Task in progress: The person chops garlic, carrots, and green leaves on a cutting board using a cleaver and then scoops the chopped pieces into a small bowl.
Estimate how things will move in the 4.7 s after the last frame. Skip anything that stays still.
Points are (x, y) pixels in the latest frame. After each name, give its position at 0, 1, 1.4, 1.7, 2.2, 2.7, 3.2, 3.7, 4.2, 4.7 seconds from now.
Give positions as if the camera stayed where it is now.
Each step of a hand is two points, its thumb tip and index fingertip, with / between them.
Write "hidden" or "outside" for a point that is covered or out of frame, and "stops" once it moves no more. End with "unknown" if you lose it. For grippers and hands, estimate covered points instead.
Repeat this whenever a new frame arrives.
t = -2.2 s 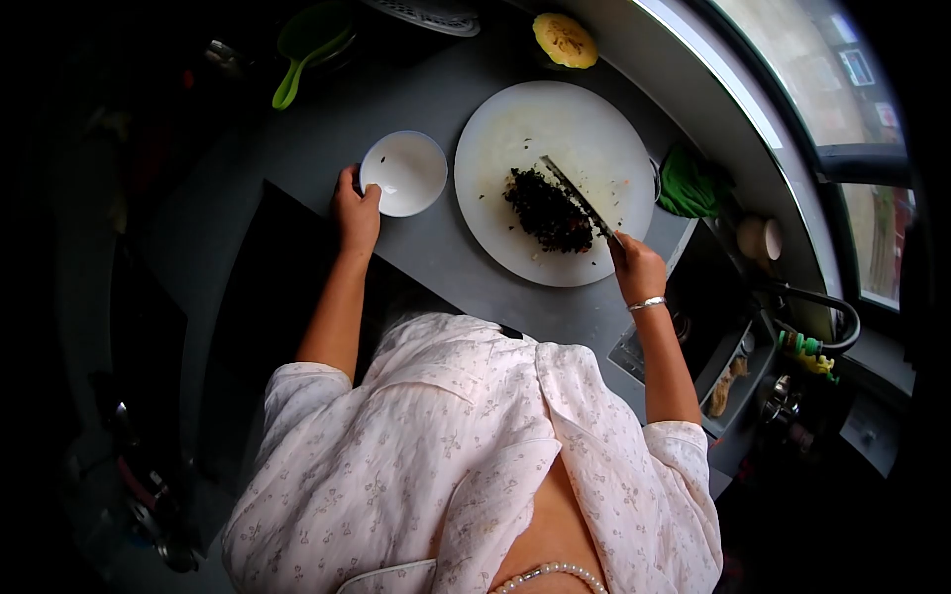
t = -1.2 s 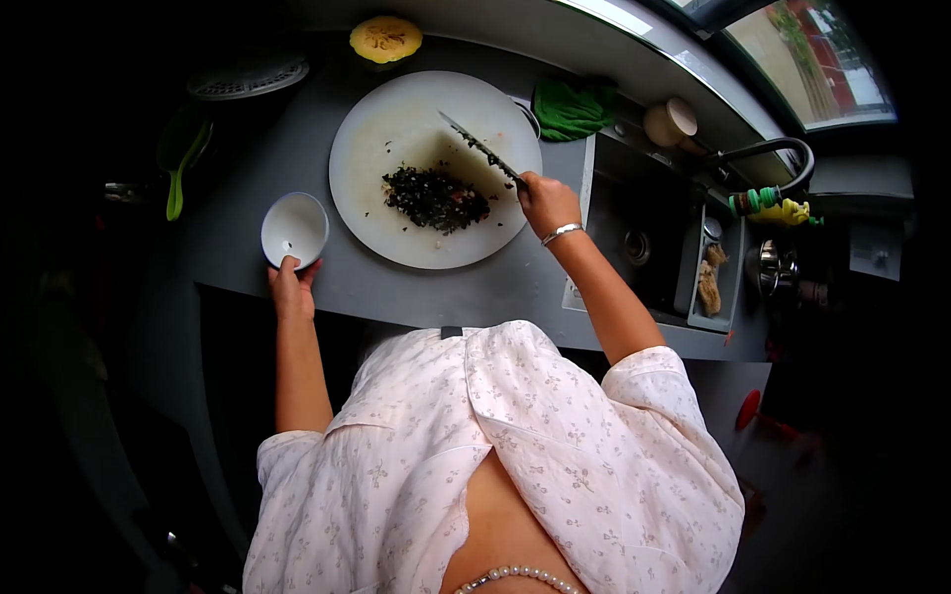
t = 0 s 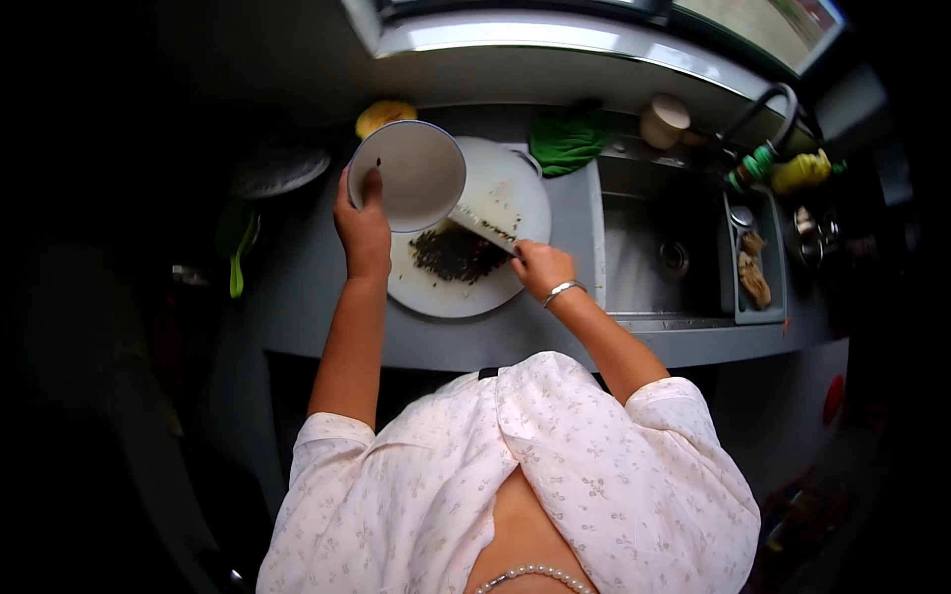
small white bowl: (407, 175) (716, 149) (478, 111) (342, 220) (349, 250) (375, 208) (393, 208) (380, 198) stops
cleaver with wooden handle: (487, 230) (511, 244) (487, 229) (505, 204) (445, 228) (449, 258) (442, 260) (391, 219) (399, 214) (406, 216)
left hand: (375, 170)/(368, 160) (702, 135)/(751, 124) (448, 100)/(441, 88) (331, 233)/(328, 230) (335, 262)/(329, 258) (357, 215)/(355, 213) (361, 212)/(356, 208) (398, 259)/(413, 223) (396, 229)/(404, 196) (402, 208)/(401, 178)
right hand: (516, 260)/(522, 255) (518, 263)/(522, 264) (518, 261)/(526, 258) (531, 229)/(533, 224) (486, 250)/(487, 239) (500, 262)/(489, 247) (494, 256)/(488, 248) (445, 219)/(438, 212) (424, 203)/(421, 203) (434, 211)/(428, 201)

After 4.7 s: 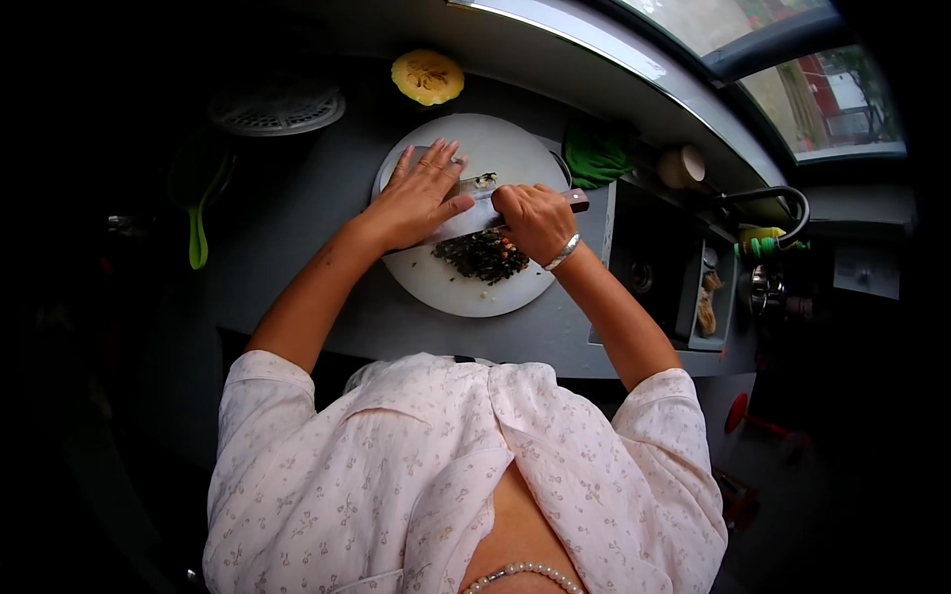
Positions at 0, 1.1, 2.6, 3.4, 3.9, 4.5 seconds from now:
small white bowl: (416, 163) (416, 163) (416, 163) (420, 183) (413, 174) (422, 165)
cleaver with wooden handle: (468, 212) (461, 219) (537, 216) (515, 218) (514, 228) (559, 297)
left hand: (468, 202)/(459, 158) (443, 185)/(439, 151) (439, 187)/(432, 188) (395, 185)/(367, 185) (386, 179)/(380, 195) (407, 226)/(409, 224)
right hand: (502, 214)/(507, 206) (516, 217)/(517, 215) (584, 254)/(597, 244) (558, 252)/(557, 242) (559, 258)/(558, 248) (565, 324)/(556, 341)

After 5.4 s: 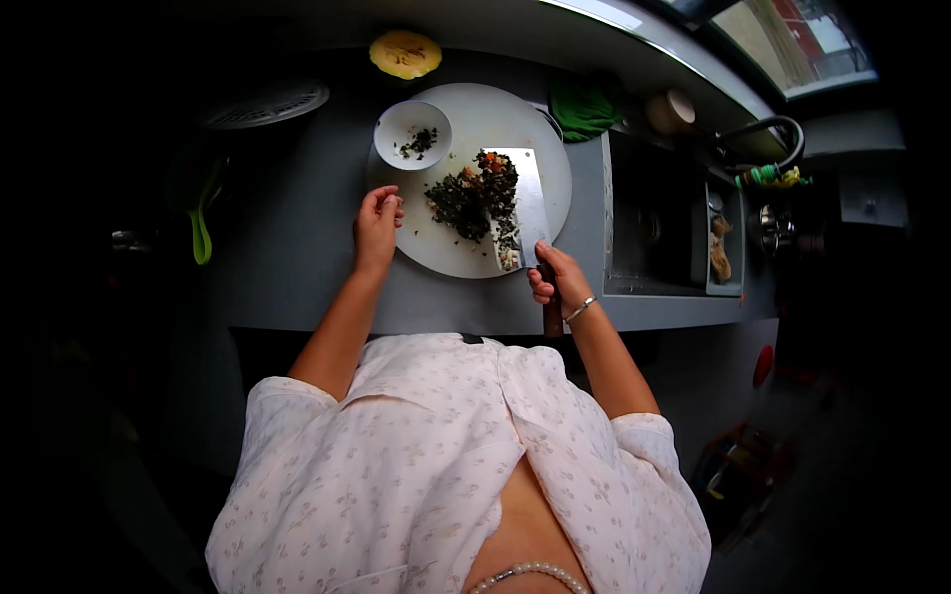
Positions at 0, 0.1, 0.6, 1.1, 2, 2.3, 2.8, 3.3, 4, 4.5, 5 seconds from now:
cleaver with wooden handle: (523, 215) (519, 206) (477, 146) (465, 130) (458, 124) (455, 120) (457, 120) (457, 131) (455, 137) (467, 140) (476, 138)
pile of chopped greens, garlic and carrot: (474, 198) (473, 192) (455, 182) (462, 188) (461, 205) stops
left hand: (393, 197)/(397, 190) (386, 185)/(387, 178) (381, 160)/(373, 151) (431, 197)/(434, 165) (460, 215)/(480, 175) (449, 200)/(475, 168) (444, 195)/(475, 167) (438, 176)/(461, 144) (430, 153)/(435, 123) (424, 146)/(420, 121) (418, 131)/(419, 115)
right hand: (541, 243)/(540, 259) (541, 233)/(541, 250) (504, 172)/(511, 188) (495, 145)/(499, 164) (487, 122)/(494, 148) (487, 119)/(495, 143) (490, 125)/(493, 144) (490, 128)/(494, 147) (492, 133)/(501, 152) (514, 137)/(528, 161) (518, 149)/(531, 173)

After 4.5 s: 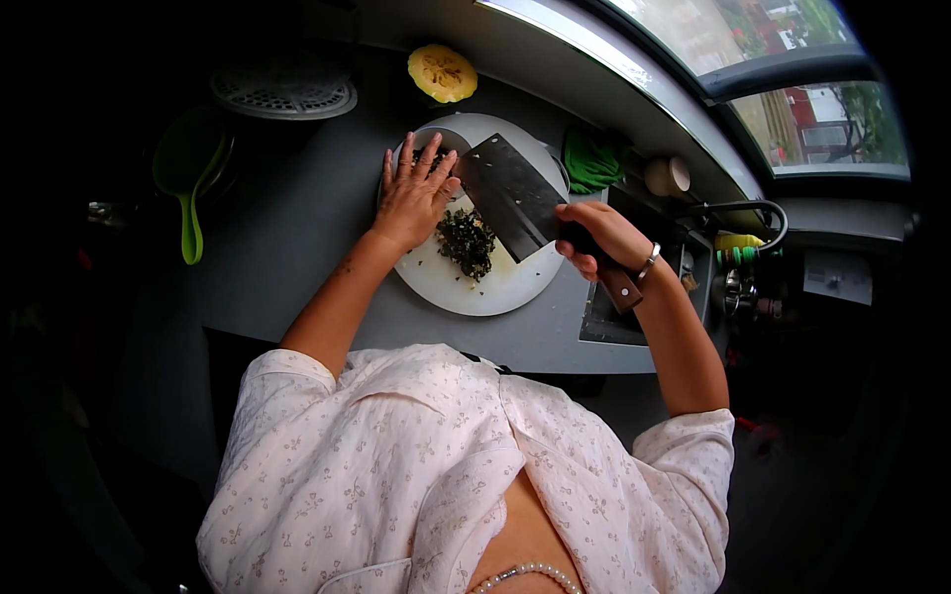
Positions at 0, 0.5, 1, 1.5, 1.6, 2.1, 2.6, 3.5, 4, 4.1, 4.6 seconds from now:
cleaver with wooden handle: (516, 199) (523, 199) (528, 207) (561, 226) (563, 230) (553, 276) (518, 325) (519, 264) (495, 222) (496, 217) (504, 217)
pile of chopped greens, garlic and carrot: (465, 241) (465, 241) (465, 241) (465, 241) (465, 241) (465, 241) (465, 241) (482, 203) (451, 177) stops
left hand: (456, 184)/(453, 154) (451, 166)/(455, 149) (467, 185)/(463, 157) (444, 179)/(453, 175) (447, 179)/(458, 172) (476, 195)/(486, 179) (471, 241)/(484, 220) (478, 204)/(491, 183) (443, 157)/(450, 144) (444, 159)/(457, 145) (397, 205)/(467, 186)
right hand: (561, 208)/(569, 234) (561, 220)/(567, 244) (561, 228)/(562, 252) (589, 251)/(586, 269) (591, 257)/(586, 275) (578, 314)/(572, 324) (550, 349)/(553, 360) (551, 290)/(554, 303) (535, 227)/(540, 248) (537, 218)/(541, 238) (551, 214)/(559, 235)

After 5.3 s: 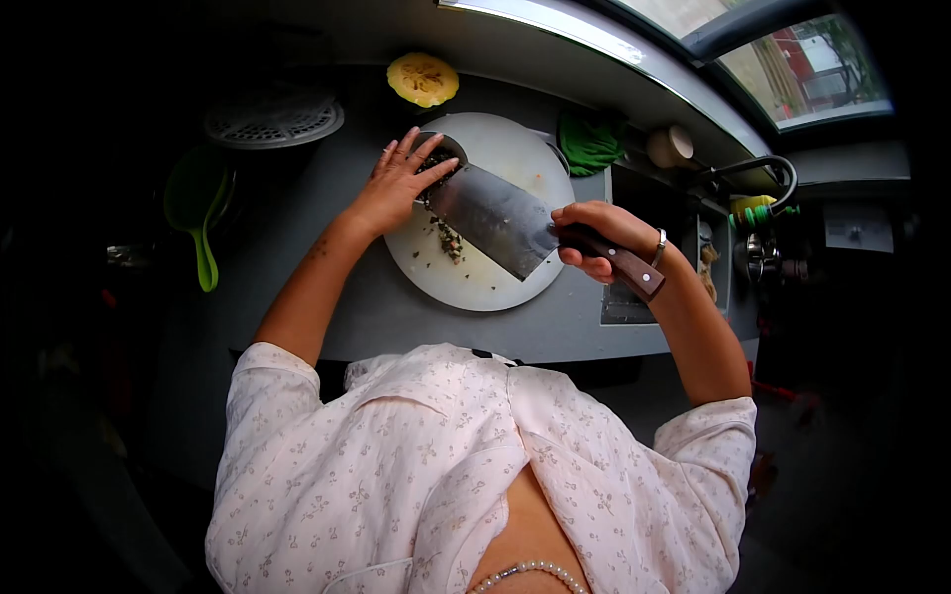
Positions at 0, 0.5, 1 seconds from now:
cleaver with wooden handle: (501, 220) (520, 221) (551, 218)
left hand: (395, 188)/(456, 161) (409, 194)/(438, 161) (456, 173)/(454, 167)
right hand: (557, 218)/(572, 242) (577, 221)/(587, 249) (577, 261)/(578, 279)

